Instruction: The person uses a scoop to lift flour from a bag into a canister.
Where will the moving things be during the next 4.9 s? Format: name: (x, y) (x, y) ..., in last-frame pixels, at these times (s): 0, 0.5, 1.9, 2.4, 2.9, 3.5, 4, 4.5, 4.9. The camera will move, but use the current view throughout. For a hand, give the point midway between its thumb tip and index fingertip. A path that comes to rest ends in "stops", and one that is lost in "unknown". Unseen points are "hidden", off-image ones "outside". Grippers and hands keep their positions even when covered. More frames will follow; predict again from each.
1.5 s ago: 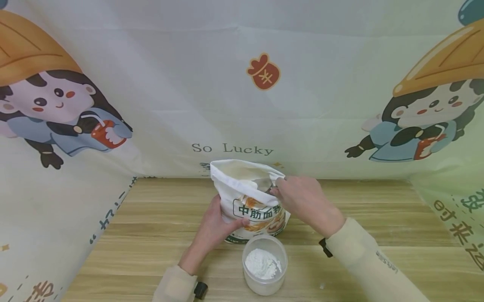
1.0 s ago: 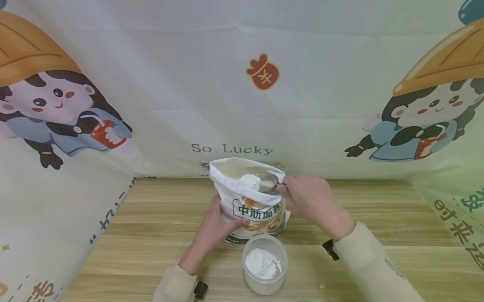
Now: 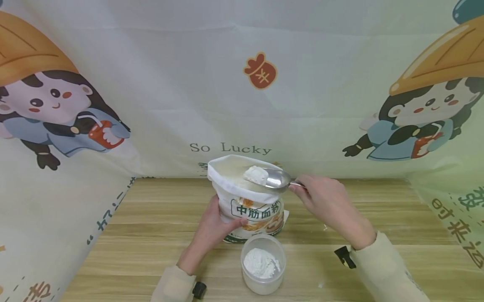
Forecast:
metal flour scoop: (277, 180) (283, 183) (301, 240) (295, 247) (290, 247) (286, 247) (284, 244) (296, 224) (299, 205)
right hand: (286, 189) (294, 191) (308, 241) (301, 243) (300, 242) (291, 238) (290, 235) (305, 223) (310, 210)

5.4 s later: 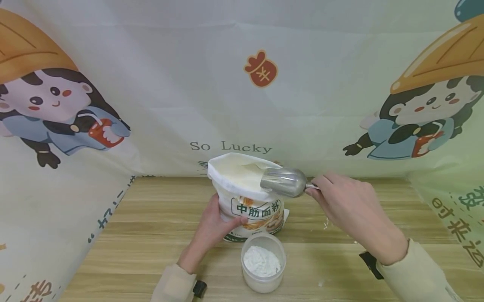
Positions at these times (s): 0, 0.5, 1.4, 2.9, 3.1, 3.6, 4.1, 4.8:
metal flour scoop: (291, 183) (282, 179) (274, 180) (266, 182) (263, 181) (260, 182) (260, 183) (265, 180)
right hand: (302, 191) (291, 184) (289, 178) (270, 183) (267, 185) (260, 186) (259, 186) (269, 186)

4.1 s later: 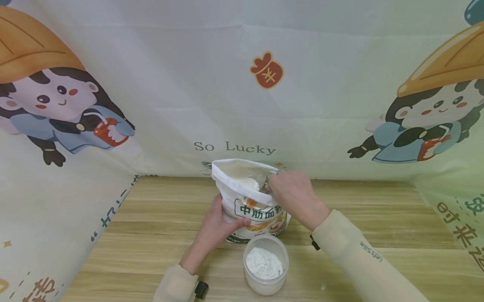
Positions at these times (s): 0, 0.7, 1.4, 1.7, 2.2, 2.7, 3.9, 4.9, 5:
metal flour scoop: (263, 184) (268, 181) (276, 181) (278, 182) (285, 181) (297, 185) (303, 240) (292, 251) (292, 251)
right hand: (262, 187) (273, 188) (285, 190) (288, 191) (297, 191) (307, 195) (311, 240) (301, 244) (301, 245)

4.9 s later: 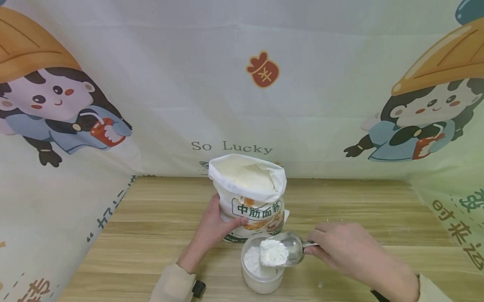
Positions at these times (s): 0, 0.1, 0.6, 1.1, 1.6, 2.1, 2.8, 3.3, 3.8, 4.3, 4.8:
metal flour scoop: (290, 249) (289, 249) (286, 249) (285, 247) (294, 234) (303, 203) (295, 181) (288, 177) (282, 179) (277, 184) (270, 186)
right hand: (298, 243) (298, 243) (292, 241) (293, 240) (304, 231) (315, 211) (308, 190) (299, 183) (295, 181) (284, 185) (275, 186)

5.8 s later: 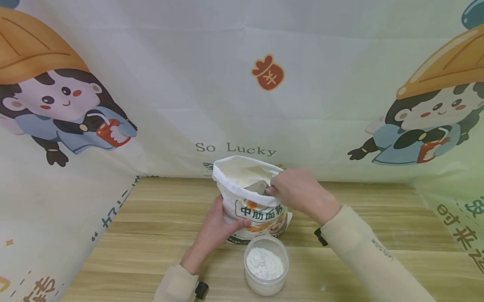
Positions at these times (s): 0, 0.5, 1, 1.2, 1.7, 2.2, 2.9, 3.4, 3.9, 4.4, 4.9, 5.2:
metal flour scoop: (262, 189) (257, 190) (257, 189) (258, 189) (264, 185) (269, 183) (270, 185) (274, 183) (281, 180) (286, 183) (291, 190) (294, 195)
right hand: (265, 192) (260, 194) (260, 194) (261, 193) (268, 189) (277, 188) (280, 191) (284, 190) (291, 189) (295, 189) (301, 196) (304, 202)

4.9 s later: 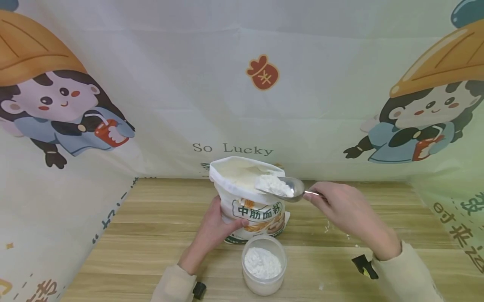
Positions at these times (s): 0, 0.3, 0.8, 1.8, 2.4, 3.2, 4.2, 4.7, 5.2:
metal flour scoop: (287, 189) (290, 194) (295, 209) (294, 248) (290, 251) (284, 251) (285, 239) (295, 218) (297, 192)
right hand: (297, 195) (300, 201) (306, 217) (303, 244) (301, 245) (291, 243) (295, 233) (304, 219) (308, 201)

